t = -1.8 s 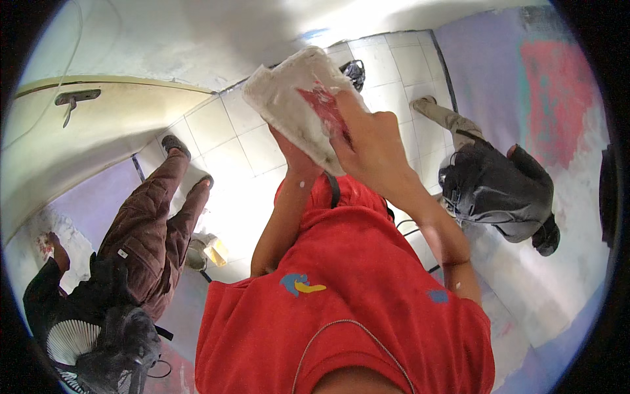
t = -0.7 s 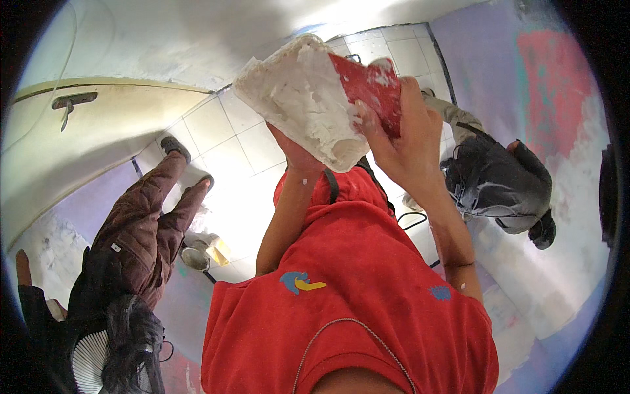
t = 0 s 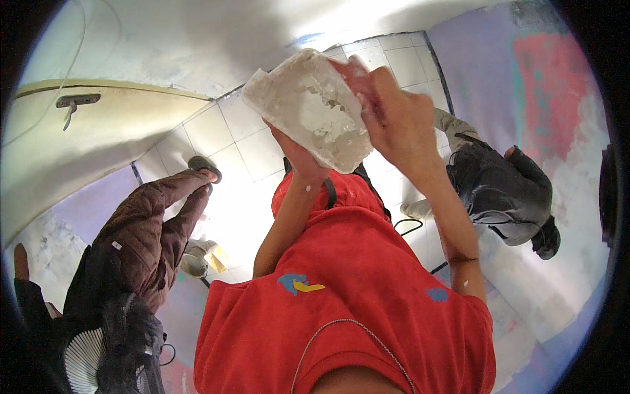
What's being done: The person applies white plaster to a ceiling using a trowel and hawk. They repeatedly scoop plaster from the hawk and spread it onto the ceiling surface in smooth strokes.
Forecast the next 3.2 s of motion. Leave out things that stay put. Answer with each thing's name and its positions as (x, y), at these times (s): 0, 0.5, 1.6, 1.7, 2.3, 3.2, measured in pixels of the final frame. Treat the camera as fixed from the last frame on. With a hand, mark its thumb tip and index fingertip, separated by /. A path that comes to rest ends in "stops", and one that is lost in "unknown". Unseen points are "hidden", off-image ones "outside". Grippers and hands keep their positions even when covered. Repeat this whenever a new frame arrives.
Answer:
plaster-coated rectangular plastic tray: (309, 108) (307, 110) (311, 131) (314, 132) (386, 83) (348, 73)
red plastic plaster scraper: (356, 84) (330, 112) (352, 155) (352, 155) (416, 82) (361, 69)
left hand: (266, 113)/(297, 82) (263, 111)/(291, 86) (267, 139)/(294, 106) (267, 140)/(294, 106) (350, 76)/(370, 63) (325, 62)/(342, 65)
right hand: (349, 109)/(347, 87) (338, 129)/(345, 110) (360, 173)/(377, 156) (359, 174)/(376, 156) (420, 92)/(421, 69) (362, 68)/(362, 62)

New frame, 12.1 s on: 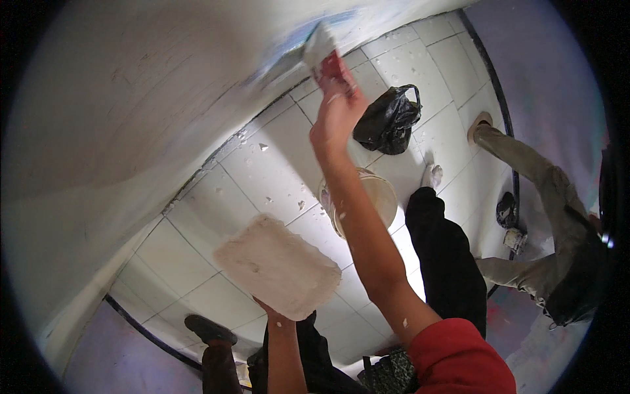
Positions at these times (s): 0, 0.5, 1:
red plastic plaster scraper: (326, 56) (290, 66) (365, 48)
right hand: (330, 70)/(332, 56) (280, 94)/(299, 64) (372, 53)/(375, 48)

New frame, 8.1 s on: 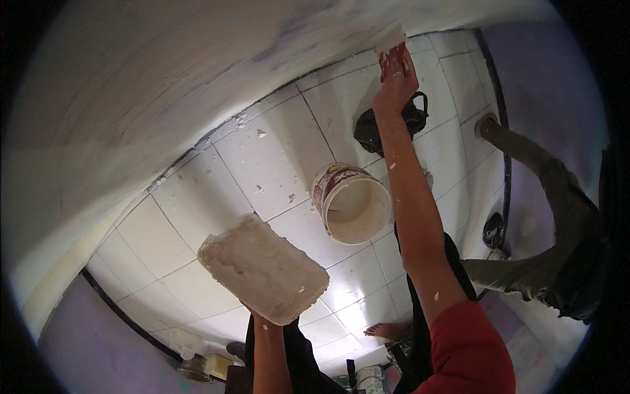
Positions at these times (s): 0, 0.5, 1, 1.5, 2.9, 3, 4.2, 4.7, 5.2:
plaster-coated rectangular plastic tray: hidden (275, 263) (372, 225) (402, 228) (303, 257) (298, 262) (282, 251) (282, 248) (290, 244)
red plastic plaster scraper: (393, 51) (360, 149) (458, 252) (450, 236) (435, 103) (431, 96) (364, 50) (413, 20) (429, 35)
right hand: (390, 56)/(392, 46) (395, 143)/(376, 120) (463, 238)/(459, 217) (457, 227)/(454, 219) (448, 112)/(444, 103) (439, 103)/(436, 94) (357, 60)/(359, 48) (408, 29)/(418, 24) (430, 40)/(430, 36)

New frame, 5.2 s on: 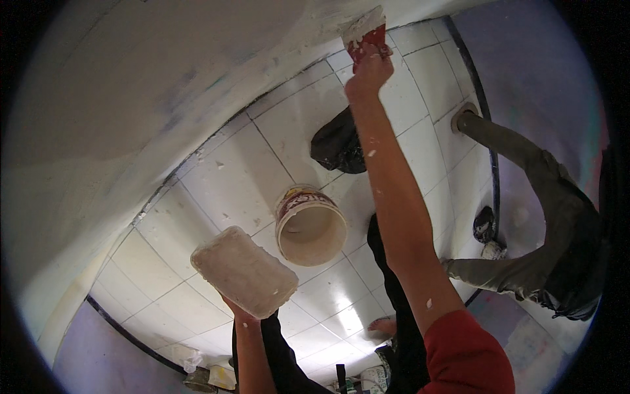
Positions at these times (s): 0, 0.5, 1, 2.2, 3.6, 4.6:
plaster-coated rectangular plastic tray: (244, 272) (236, 273) (234, 270) (236, 268) (242, 270) (271, 271)
red plastic plaster scraper: (366, 35) (250, 102) (275, 71) (350, 41) (355, 146) (276, 276)
left hand: (217, 278)/(236, 257) (209, 277)/(230, 253) (206, 277)/(224, 256) (208, 276)/(223, 256) (210, 277)/(229, 254) (229, 275)/(263, 252)
right hand: (367, 41)/(368, 35) (254, 112)/(258, 93) (270, 87)/(286, 60) (350, 53)/(355, 38) (369, 151)/(368, 144) (281, 280)/(283, 274)

